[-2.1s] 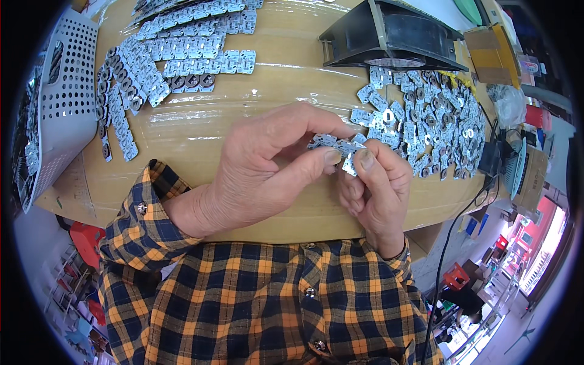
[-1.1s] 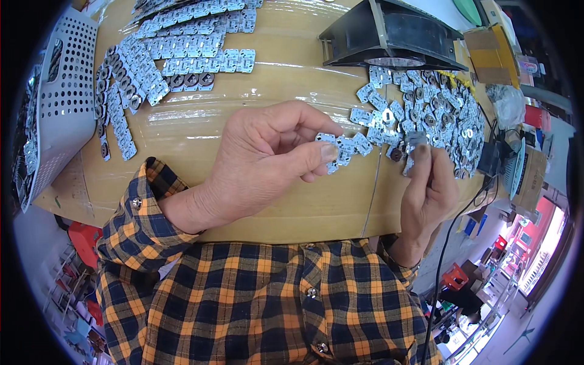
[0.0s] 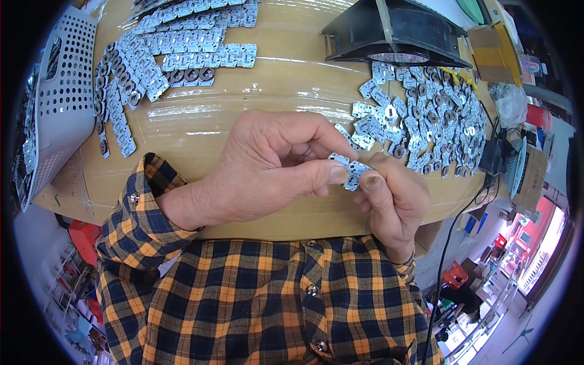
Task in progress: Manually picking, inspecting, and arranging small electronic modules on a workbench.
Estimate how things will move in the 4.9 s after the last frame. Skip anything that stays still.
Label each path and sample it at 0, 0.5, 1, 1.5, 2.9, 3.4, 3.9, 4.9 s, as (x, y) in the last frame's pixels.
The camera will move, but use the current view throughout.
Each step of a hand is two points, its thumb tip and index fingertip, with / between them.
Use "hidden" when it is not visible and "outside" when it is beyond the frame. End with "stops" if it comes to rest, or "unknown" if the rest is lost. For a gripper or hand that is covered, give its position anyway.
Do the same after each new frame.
short strip of silver modules: (348, 171) (354, 157) (353, 162) (355, 160) (352, 170) (350, 167) (358, 145) (370, 123)
left hand: (341, 176)/(353, 159) (339, 162)/(348, 148) (328, 157)/(348, 146) (327, 157)/(349, 147) (341, 175)/(354, 158) (335, 162)/(350, 151) (337, 158)/(350, 142) (357, 148)/(374, 100)
right hand: (369, 173)/(359, 178) (380, 151)/(363, 170) (369, 153)/(359, 179) (372, 148)/(361, 173) (373, 157)/(353, 185) (369, 156)/(358, 182) (375, 138)/(359, 164) (390, 111)/(376, 143)

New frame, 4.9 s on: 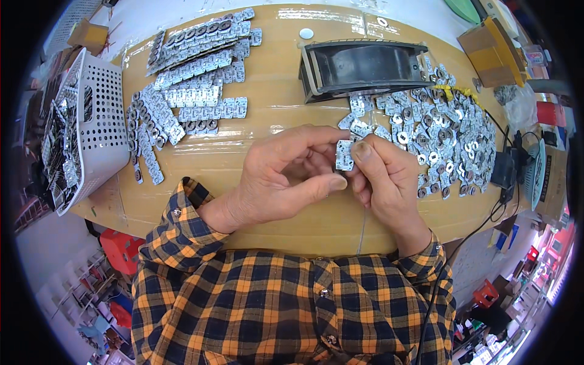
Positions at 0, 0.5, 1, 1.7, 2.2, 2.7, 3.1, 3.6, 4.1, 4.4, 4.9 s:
short strip of silver modules: (344, 155) (342, 159) (342, 159) (342, 156) (316, 185) hidden hidden hidden hidden hidden hidden
long strip of silver modules: (213, 110) (213, 110) (213, 110) (213, 110) (213, 116) (213, 122) (214, 127) (300, 189) (316, 181) (318, 169) (311, 172)
left hand: (333, 179)/(346, 134) (331, 172)/(341, 140) (333, 178)/(344, 141) (330, 170)/(326, 158) (269, 129)/(270, 120) (236, 122)/(236, 113) (234, 121)/(235, 107) (306, 194)/(322, 174) (313, 189)/(329, 170) (324, 179)/(338, 157) (315, 183)/(322, 162)
right hand: (360, 143)/(354, 173) (361, 144)/(352, 178) (358, 142)/(353, 179) (365, 139)/(359, 168) (331, 181)/(339, 180) (374, 160)/(378, 158) (354, 182)/(360, 180) (348, 187)/(342, 201) (344, 175)/(345, 180) (360, 158)/(354, 170) (341, 174)/(348, 179)

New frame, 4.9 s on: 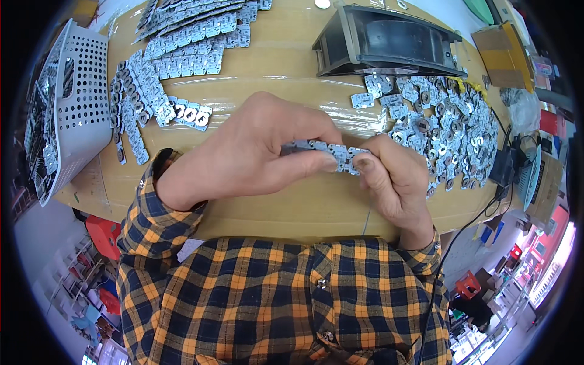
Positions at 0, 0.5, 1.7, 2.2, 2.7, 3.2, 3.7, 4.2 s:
long strip of silver modules: (324, 154) (331, 140) (317, 136) (329, 160) (331, 144) (322, 136) (319, 139) (326, 150)
small silver module: (358, 161) (368, 141) (384, 150) hidden hidden hidden hidden hidden
small silver module: hidden hidden hidden (365, 163) (364, 144) (364, 144) (380, 160) (350, 174)
left hand: (328, 166)/(337, 143) (335, 146)/(343, 131) (325, 137)/(337, 123) (345, 169)/(351, 153) (334, 149)/(350, 130) (330, 140)/(344, 123) (330, 147)/(345, 130) (343, 155)/(355, 140)
right hand: (355, 158)/(361, 163) (380, 131)/(371, 158) (392, 131)/(389, 146) (374, 145)/(367, 175) (378, 133)/(368, 157) (379, 130)/(370, 161) (389, 129)/(382, 147) (353, 152)/(359, 160)

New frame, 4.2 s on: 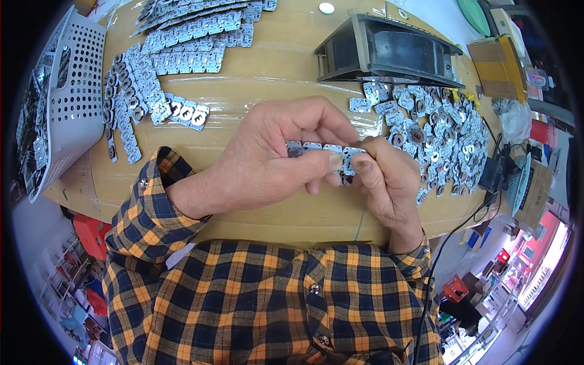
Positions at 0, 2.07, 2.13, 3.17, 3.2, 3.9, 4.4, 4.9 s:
long strip of silver modules: (325, 154) (340, 161) (338, 148) (339, 152) (340, 153) (341, 144) (345, 147) (333, 145)
small silver module: (353, 161) (365, 140) (369, 142) hidden hidden hidden hidden hidden
small silver module: hidden hidden hidden (360, 160) (361, 160) (370, 149) (365, 153) (362, 151)
left hand: (340, 160)/(353, 145) (327, 160)/(348, 151) (327, 157)/(347, 148) (341, 158)/(347, 142) (342, 156)/(347, 140) (339, 152)/(349, 141) (330, 152)/(347, 134) (329, 154)/(348, 142)
right hand: (350, 157)/(354, 165) (380, 139)/(374, 148) (385, 138)/(377, 149) (359, 153)/(360, 161) (360, 153)/(359, 160) (386, 131)/(374, 162) (378, 139)/(362, 166) (383, 131)/(370, 156)

